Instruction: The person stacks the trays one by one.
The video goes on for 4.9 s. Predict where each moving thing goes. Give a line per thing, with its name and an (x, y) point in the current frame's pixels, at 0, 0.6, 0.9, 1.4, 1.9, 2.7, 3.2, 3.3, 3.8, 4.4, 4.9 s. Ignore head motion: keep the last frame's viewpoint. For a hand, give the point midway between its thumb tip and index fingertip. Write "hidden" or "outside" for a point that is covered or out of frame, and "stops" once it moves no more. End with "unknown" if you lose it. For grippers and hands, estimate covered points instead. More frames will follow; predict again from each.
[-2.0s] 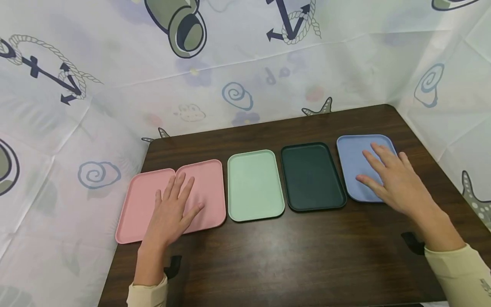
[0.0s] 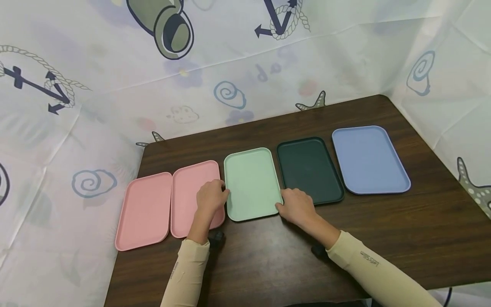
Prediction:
light green tray: (252, 184) (251, 181) (249, 173) (247, 163) (249, 162) (251, 161) (256, 157) stops
left hand: (220, 189) (219, 186) (217, 179) (216, 168) (218, 165) (219, 163) (223, 161) (231, 163) (280, 201) (283, 198) (276, 196)
right hand: (274, 204) (276, 200) (272, 190) (269, 180) (270, 178) (269, 177) (292, 160) (303, 156) (324, 158) stops

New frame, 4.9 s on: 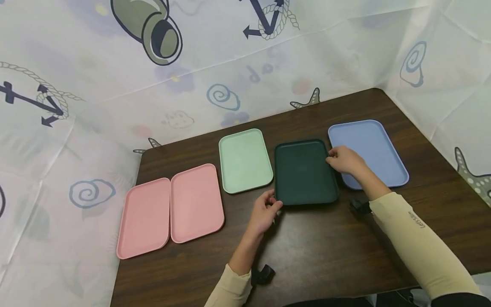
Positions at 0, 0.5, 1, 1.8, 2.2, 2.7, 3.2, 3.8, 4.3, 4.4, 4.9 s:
dark green tray: (305, 172) (299, 184) (267, 204) (252, 205) (252, 199) (249, 191) (249, 186) (248, 178) (247, 170) (246, 169) (245, 165)
left hand: (272, 196) (267, 212) (237, 237) (223, 239) (222, 230) (221, 222) (221, 216) (220, 206) (218, 196) (218, 195) (217, 190)
right hand: (321, 156) (317, 166) (286, 183) (267, 187) (266, 183) (266, 182) (266, 180) (265, 172) (262, 165) (262, 165) (260, 160)

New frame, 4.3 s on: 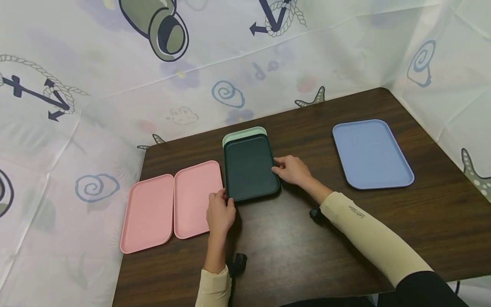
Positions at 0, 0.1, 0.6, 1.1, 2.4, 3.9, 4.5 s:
dark green tray: (251, 168) (250, 166) (249, 162) (250, 159) (250, 158) (239, 162) (239, 162)
left hand: (222, 193) (222, 192) (221, 187) (221, 184) (223, 182) (167, 240) (170, 232)
right hand: (266, 163) (266, 163) (264, 158) (264, 156) (264, 158) (220, 203) (218, 205)

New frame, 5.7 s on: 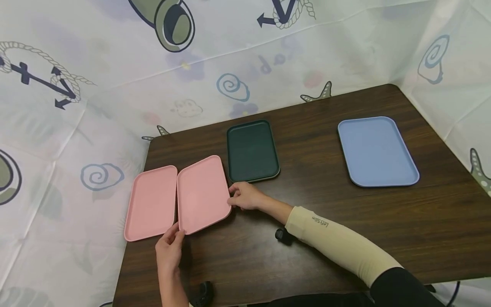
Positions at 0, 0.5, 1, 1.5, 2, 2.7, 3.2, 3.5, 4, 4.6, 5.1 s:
pink tray: (204, 194) (202, 190) (213, 185) (233, 191) (245, 196) (249, 189) (251, 184) (251, 181) (251, 174) (251, 168) (251, 162)
left hand: (176, 225) (175, 223) (184, 217) (202, 223) (215, 227) (218, 219) (220, 213) (220, 209) (221, 202) (222, 195) (223, 188)
right hand: (223, 198) (225, 196) (237, 193) (256, 206) (269, 209) (272, 204) (273, 198) (273, 194) (272, 186) (272, 178) (273, 171)

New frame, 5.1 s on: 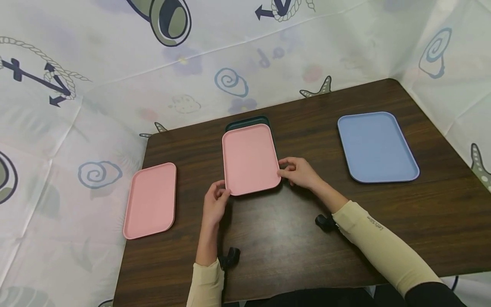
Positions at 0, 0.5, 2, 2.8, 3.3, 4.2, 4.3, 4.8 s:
pink tray: (250, 159) (253, 153) (253, 144) (252, 143) (255, 140) stops
left hand: (222, 186) (222, 180) (223, 170) (223, 172) (225, 178) (292, 182) (310, 185) (338, 173)
right hand: (272, 168) (272, 162) (270, 153) (270, 155) (271, 160) (364, 138) (386, 139) (415, 156)

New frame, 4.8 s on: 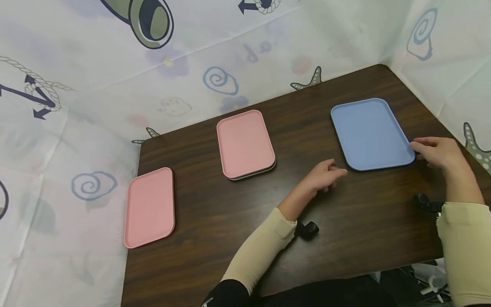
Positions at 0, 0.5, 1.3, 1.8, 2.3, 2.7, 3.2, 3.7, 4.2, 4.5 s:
blue tray: (371, 134) (371, 135) (366, 141) (359, 144) (320, 157) (285, 174) (257, 188) (253, 191) (251, 187) (252, 184)
left hand: (334, 165) (343, 161) (331, 160) (322, 166) (290, 185) (256, 207) (231, 223) (226, 225) (223, 219) (222, 215)
right hand: (409, 142) (404, 143) (393, 151) (386, 160) (348, 172) (311, 188) (284, 199) (279, 202) (277, 196) (276, 192)

